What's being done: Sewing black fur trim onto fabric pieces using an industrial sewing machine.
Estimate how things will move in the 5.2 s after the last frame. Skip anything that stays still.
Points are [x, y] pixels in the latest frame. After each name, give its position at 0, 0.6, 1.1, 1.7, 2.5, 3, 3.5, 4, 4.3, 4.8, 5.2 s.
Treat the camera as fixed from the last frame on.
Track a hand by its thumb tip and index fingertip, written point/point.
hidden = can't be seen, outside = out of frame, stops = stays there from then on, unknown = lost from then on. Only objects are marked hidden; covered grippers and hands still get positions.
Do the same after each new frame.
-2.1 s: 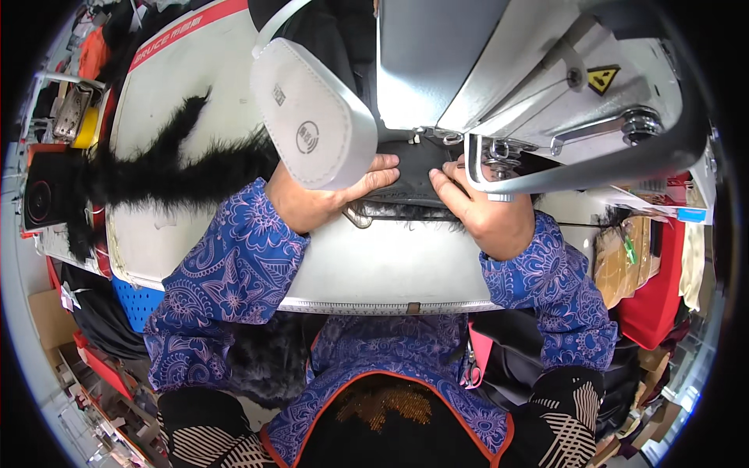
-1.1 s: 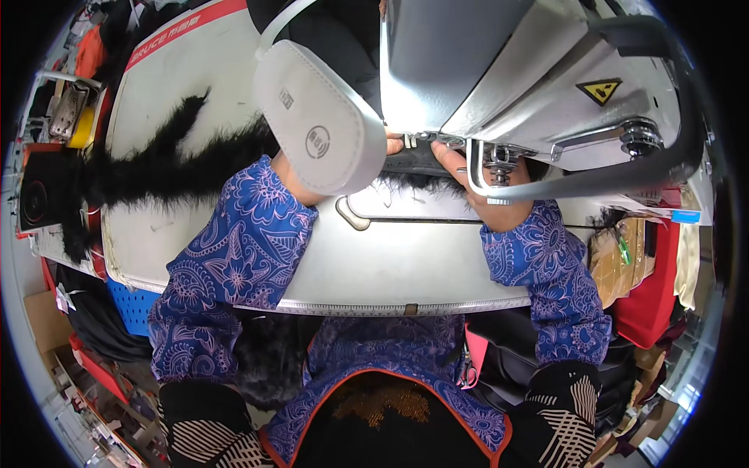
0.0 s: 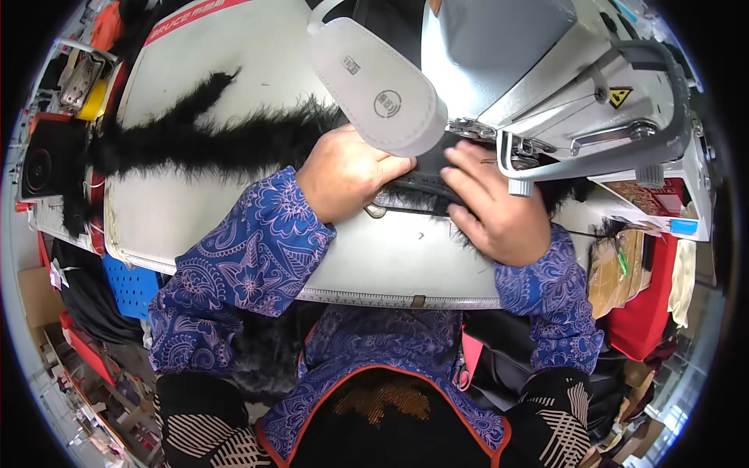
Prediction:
black fabric garment: [427, 170] [420, 168] [427, 172] [427, 155] [428, 156] [430, 173] [431, 169] [442, 160] [438, 161] [443, 157] [440, 169]
left hand: [387, 172]/[406, 157] [381, 163]/[408, 141] [378, 186]/[396, 170] [389, 150]/[409, 140] [384, 149]/[399, 134] [374, 188]/[395, 166] [371, 181]/[383, 164] [365, 161]/[387, 144] [371, 157]/[397, 139] [369, 157]/[399, 143] [386, 169]/[408, 156]
right hand: [460, 210]/[456, 164] [463, 186]/[443, 163] [464, 194]/[448, 174] [460, 168]/[452, 159] [458, 167]/[456, 165] [483, 183]/[461, 163] [471, 184]/[452, 166] [482, 174]/[471, 170] [481, 177]/[477, 189] [478, 171]/[474, 167] [483, 190]/[470, 166]

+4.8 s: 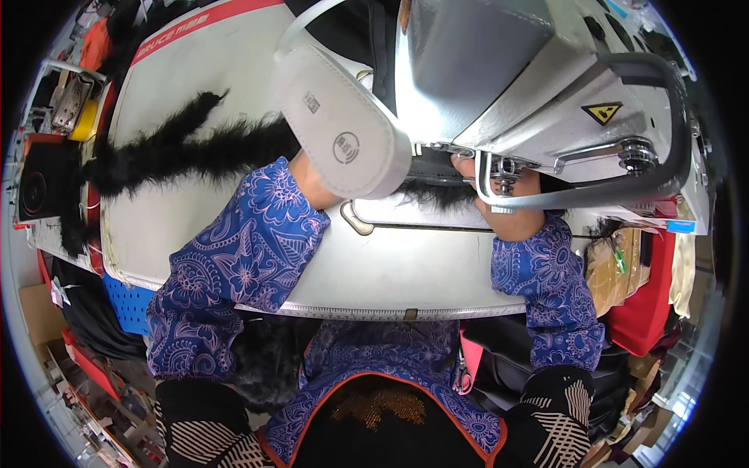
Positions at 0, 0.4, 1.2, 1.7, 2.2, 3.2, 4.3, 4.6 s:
long black fur strip: [185, 160] [185, 160] [175, 192] [183, 188] [172, 190] [172, 184] [122, 152] [122, 152]
black-handled scissors: [462, 372] [462, 372] [462, 372] [455, 365] [463, 367] [352, 275] [466, 364] [463, 371]
left hand: [357, 170]/[385, 155] [373, 182]/[394, 168] [308, 210]/[297, 171] [274, 185]/[276, 168] [284, 192]/[280, 168] [285, 175]/[284, 162] [330, 168]/[331, 148] [334, 163]/[337, 145]
right hand: [466, 178]/[462, 174] [471, 197]/[457, 174] [495, 243]/[504, 219] [451, 371]/[461, 365] [455, 392]/[465, 386] [357, 294]/[372, 314] [460, 372]/[471, 365] [463, 302]/[469, 289]

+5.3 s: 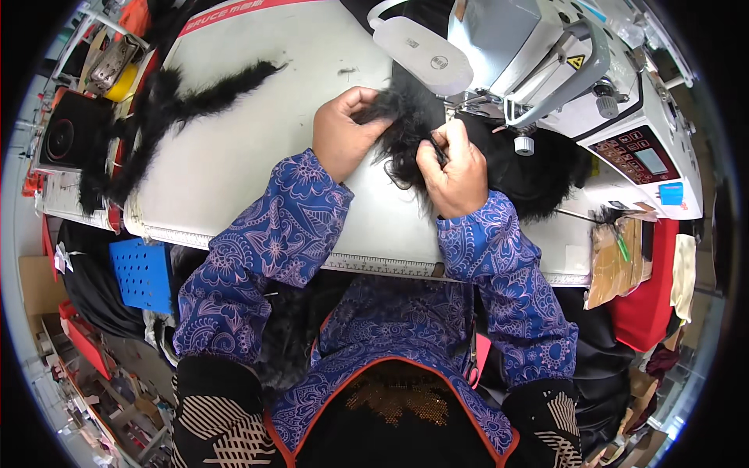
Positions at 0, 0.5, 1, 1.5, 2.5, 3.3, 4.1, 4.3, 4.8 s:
black fabric garment: [491, 152] [482, 148] [477, 143] [474, 143] [455, 140] [442, 147] [444, 147] [445, 147] [447, 140]
left hand: [389, 118]/[386, 109] [370, 144]/[384, 131] [371, 140]/[384, 118] [374, 140]/[389, 120] [417, 116]/[422, 93] [424, 106]/[435, 84] [419, 165]/[433, 146] stops
right hand: [422, 143]/[436, 141] [410, 163]/[400, 146] [407, 169]/[396, 148] [410, 171]/[395, 146] [460, 177]/[448, 151] [460, 167]/[448, 140] [456, 162]/[446, 140] [457, 158]/[449, 141] [457, 156]/[453, 134]

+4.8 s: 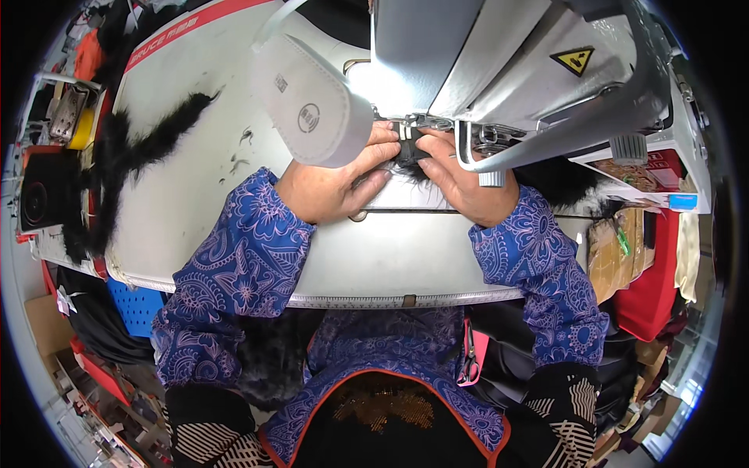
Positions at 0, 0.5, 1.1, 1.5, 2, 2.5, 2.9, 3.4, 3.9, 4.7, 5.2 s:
black fabric garment: [408, 149] [398, 137] [312, 10] [265, 16] [220, 62] [231, 54] [205, 61] [191, 66] [213, 59] [202, 81] [201, 85]
left hand: [378, 178]/[392, 153] [377, 169]/[392, 149] [265, 7]/outside [290, 45]/[269, 27] [131, 67]/[131, 57] [198, 68]/[186, 65] [118, 70]/[137, 49] [117, 77]/[123, 72] [168, 120]/[138, 117] [200, 130]/[179, 125] [229, 128]/[228, 117]
right hand: [422, 165]/[414, 140] [440, 174]/[416, 160] [499, 74]/[497, 58] [499, 130]/[497, 109] [463, 189]/[458, 175] [437, 193]/[432, 182] [413, 207]/[408, 197] [183, 135]/[172, 132] [209, 74]/[208, 72] [210, 76]/[207, 72] [209, 80]/[205, 74]

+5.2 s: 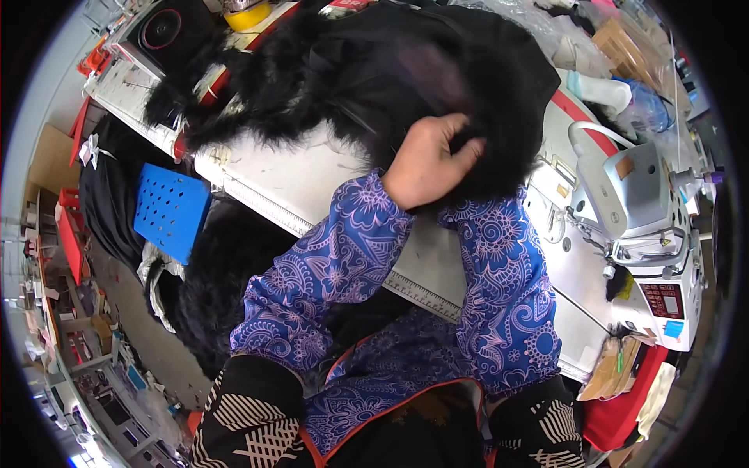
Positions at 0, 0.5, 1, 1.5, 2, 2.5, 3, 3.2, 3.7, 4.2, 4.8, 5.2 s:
black fabric garment: [427, 82] [412, 110] [407, 123] [447, 131] [380, 74] [362, 75] stops
short black fur strip: hidden hidden hidden hidden hidden [584, 267] [548, 267] [537, 297] [528, 269] [536, 275] [531, 266] [529, 265]
left hand: [486, 148]/[480, 138] [351, 24]/[329, 17] [317, 15]/[291, 13] [460, 192]/[477, 156] [365, 118]/[389, 95] [508, 256]/[522, 236] [498, 256]/[510, 249] [496, 278]/[511, 269] [503, 198]/[510, 192] [533, 232]/[534, 223] [528, 232]/[536, 226] [526, 232]/[537, 225]
right hand: [426, 81]/[425, 74] [417, 129]/[415, 118] [557, 319]/[564, 313] [588, 299]/[591, 282] [609, 247]/[614, 232] [539, 262]/[545, 252] [594, 261]/[598, 256] [579, 270]/[591, 255] [561, 340]/[563, 322] [568, 270]/[564, 260] [544, 253]/[551, 242] [542, 245]/[548, 233]

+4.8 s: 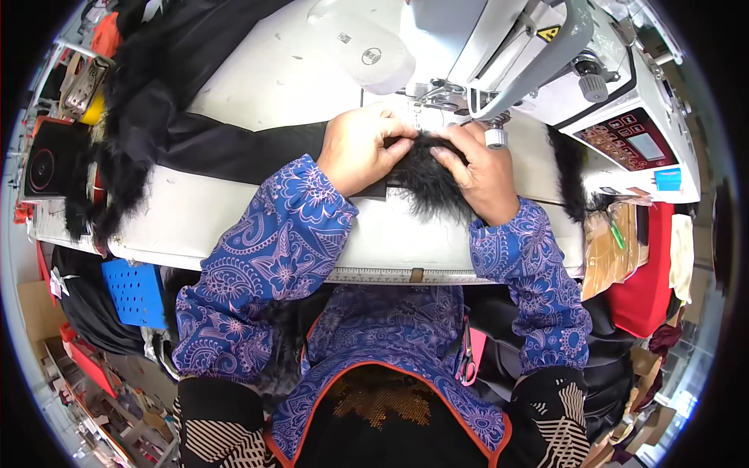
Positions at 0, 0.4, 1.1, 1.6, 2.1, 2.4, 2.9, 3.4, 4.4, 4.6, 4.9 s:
short black fur strip: [428, 178] [426, 177] [418, 164] [420, 160] [419, 156] [418, 152] [421, 155] [441, 223] [387, 223] [358, 197] [331, 196]
left hand: [404, 142]/[410, 130] [401, 144]/[409, 130] [399, 128]/[401, 116] [397, 120]/[398, 112] [402, 120]/[399, 109] [404, 115]/[398, 103] [402, 118]/[403, 106] [385, 146]/[367, 132] [359, 200]/[369, 179] [328, 194]/[348, 167] [314, 164]/[295, 141]
right hand: [437, 155]/[439, 139] [433, 147]/[432, 131] [426, 128]/[427, 120] [426, 127]/[428, 112] [427, 126]/[429, 113] [427, 121]/[428, 105] [431, 123]/[434, 113] [465, 200]/[460, 182] [401, 195]/[403, 184] [396, 170]/[398, 163] [375, 187]/[372, 178]

